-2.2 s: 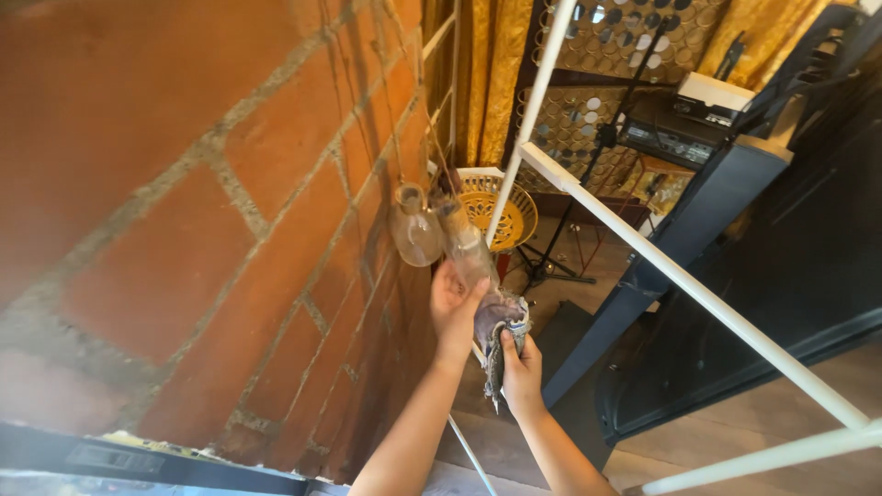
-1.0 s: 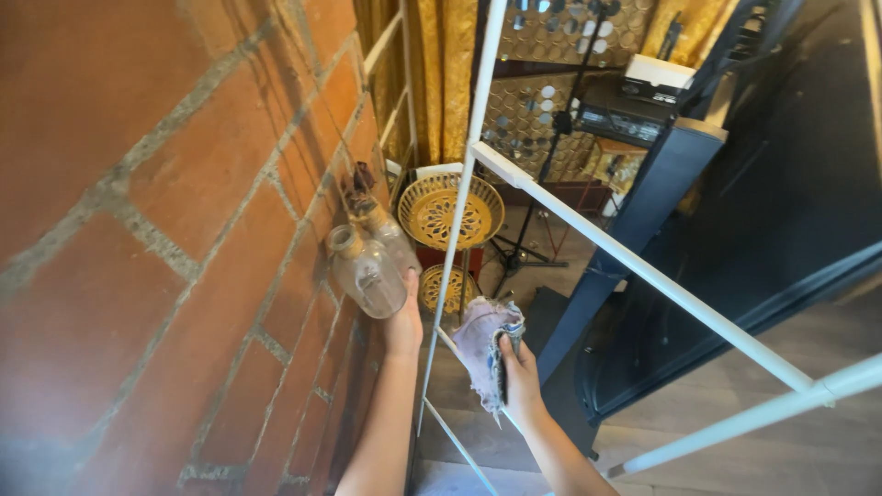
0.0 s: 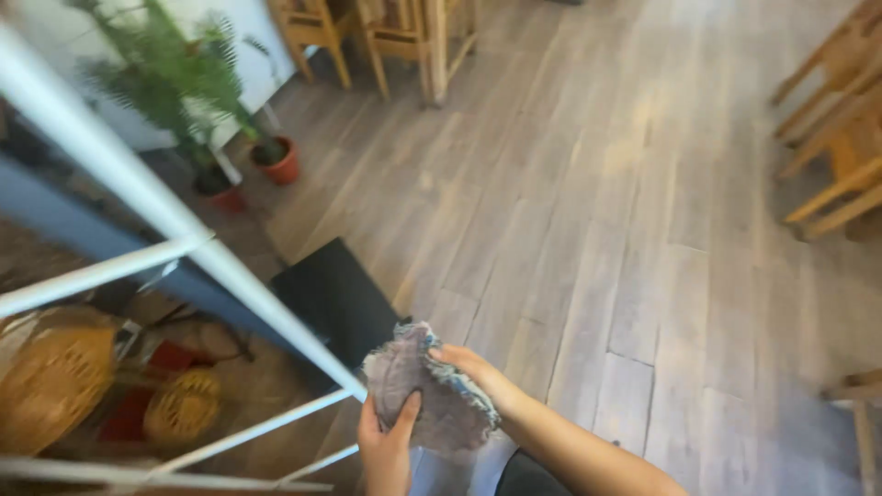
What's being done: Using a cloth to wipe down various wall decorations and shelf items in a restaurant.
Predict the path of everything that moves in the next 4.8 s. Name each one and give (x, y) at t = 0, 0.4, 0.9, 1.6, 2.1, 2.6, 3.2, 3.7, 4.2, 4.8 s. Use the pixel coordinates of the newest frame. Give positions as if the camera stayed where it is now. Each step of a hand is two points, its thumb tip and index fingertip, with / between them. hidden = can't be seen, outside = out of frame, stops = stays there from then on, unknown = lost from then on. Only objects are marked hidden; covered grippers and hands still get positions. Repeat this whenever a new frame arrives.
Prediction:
round grey-purple cloth: (427, 391) (525, 303) (495, 211) (445, 116) (423, 32) (372, 6) outside outside outside outside
left hand: (415, 396)/(398, 374) (505, 309)/(492, 305) (483, 201)/(473, 201) (440, 106)/(435, 105) (418, 40)/(411, 39) outside/(359, 1) outside outside outside outside
right hand: (436, 352)/(420, 367) (611, 257)/(604, 247) (518, 116)/(511, 116) outside outside/(408, 4) outside outside outside outside outside

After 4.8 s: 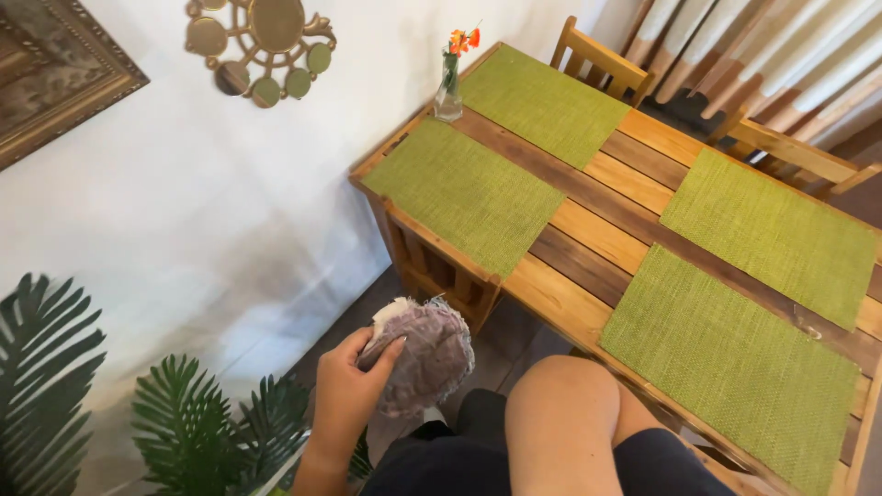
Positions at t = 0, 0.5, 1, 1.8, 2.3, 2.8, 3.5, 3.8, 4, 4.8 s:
round grey-purple cloth: (420, 357) (406, 318) (391, 308) (367, 264) (380, 255) (381, 239) (372, 96) (273, 5) (274, 18) (275, 58)
left hand: (398, 343)/(384, 334) (384, 305)/(372, 301) (370, 296)/(360, 295) (360, 265)/(349, 265) (352, 243)/(342, 242) (354, 234)/(343, 227) (216, 256)/(228, 254) (230, 247)/(243, 247) (239, 243)/(251, 242) (266, 215)/(273, 215)

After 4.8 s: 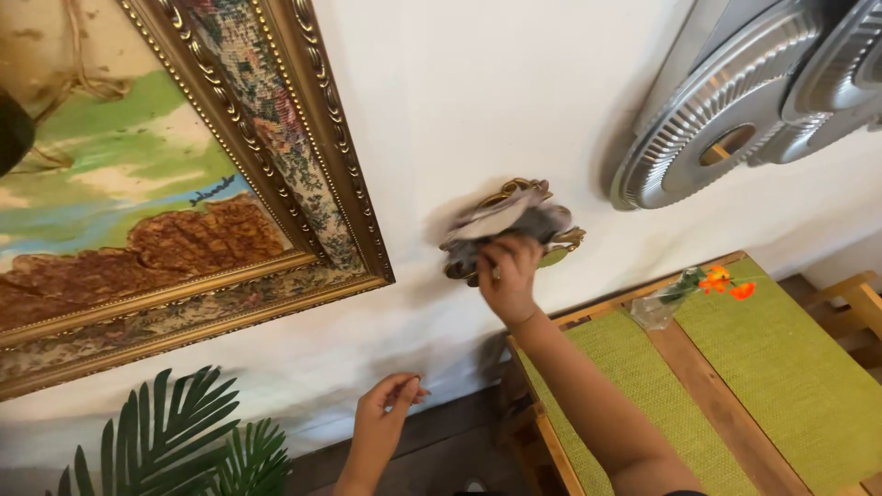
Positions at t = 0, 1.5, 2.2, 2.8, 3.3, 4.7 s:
round grey-purple cloth: (504, 229) (540, 256) (567, 234) (574, 227) (539, 232) (505, 269)
right hand: (485, 254)/(489, 247) (518, 274)/(526, 260) (541, 253)/(554, 241) (551, 247)/(566, 231) (518, 248)/(528, 234) (494, 300)/(493, 282)

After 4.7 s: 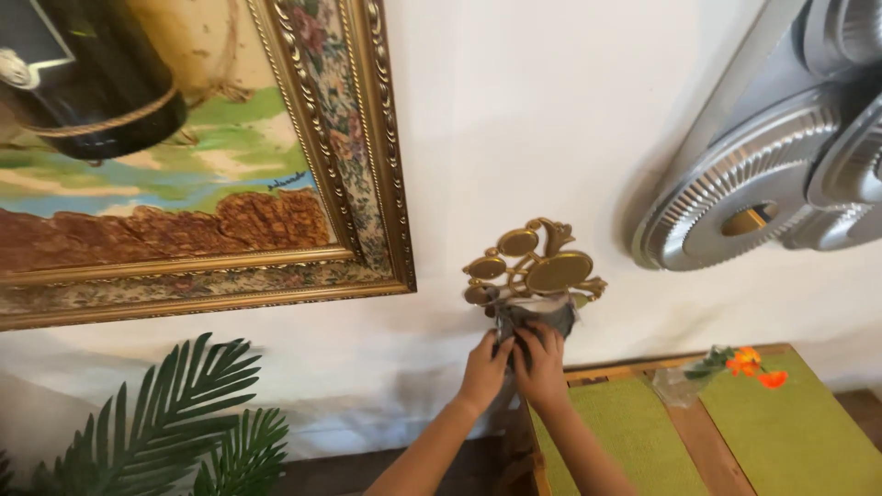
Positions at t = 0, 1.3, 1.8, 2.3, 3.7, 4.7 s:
round grey-purple cloth: (533, 321) (525, 244) outside hidden (372, 278) (125, 307)
left hand: (509, 342)/(502, 339) (343, 337)/(315, 287) (384, 323)/(368, 276) (391, 327)/(377, 282) (319, 330)/(269, 302) (126, 357)/(139, 319)
right hand: (516, 348)/(519, 330) (538, 273)/(553, 244) (379, 2)/outside unknown

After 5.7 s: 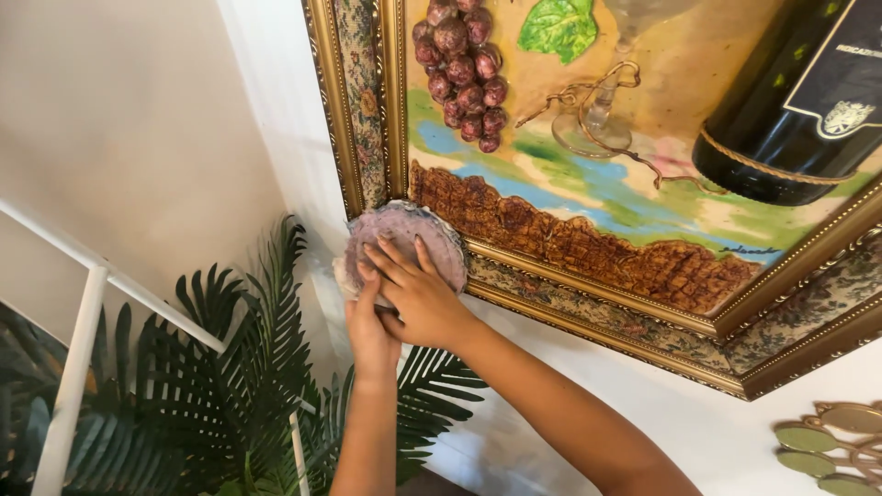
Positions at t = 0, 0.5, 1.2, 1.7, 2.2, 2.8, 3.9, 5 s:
round grey-purple cloth: (401, 252) (355, 128) (353, 84) (351, 45) (378, 191) (492, 239) (754, 375) outside
left hand: (372, 277)/(369, 255) (310, 121)/(298, 102) unknown
right hand: (382, 314)/(364, 265) (411, 303)/(402, 262) (423, 306)/(412, 271) (426, 309)/(417, 274) (431, 300)/(422, 274) (518, 296)/(515, 281) (729, 404)/(836, 411) outside

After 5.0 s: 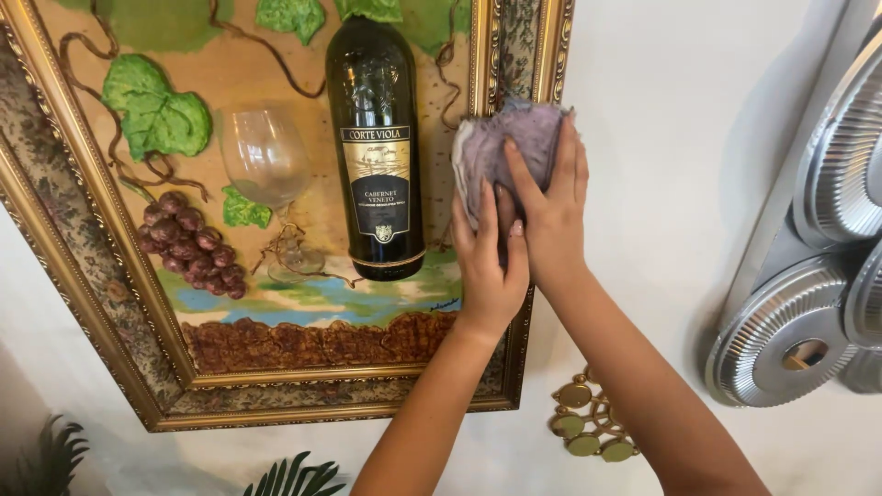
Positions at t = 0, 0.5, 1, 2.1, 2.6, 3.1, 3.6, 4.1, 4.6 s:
round grey-purple cloth: (515, 165) hidden hidden (512, 371) (493, 375) (433, 382) (272, 396) (155, 425) (151, 386)
left hand: (514, 227)/(485, 182) (524, 243)/(483, 200) (516, 248)/(481, 206) (484, 398)/(470, 380) (458, 401)/(452, 393) (398, 414)/(393, 404) (258, 431)/(245, 425) (160, 458)/(135, 455) (125, 412)/(82, 409)

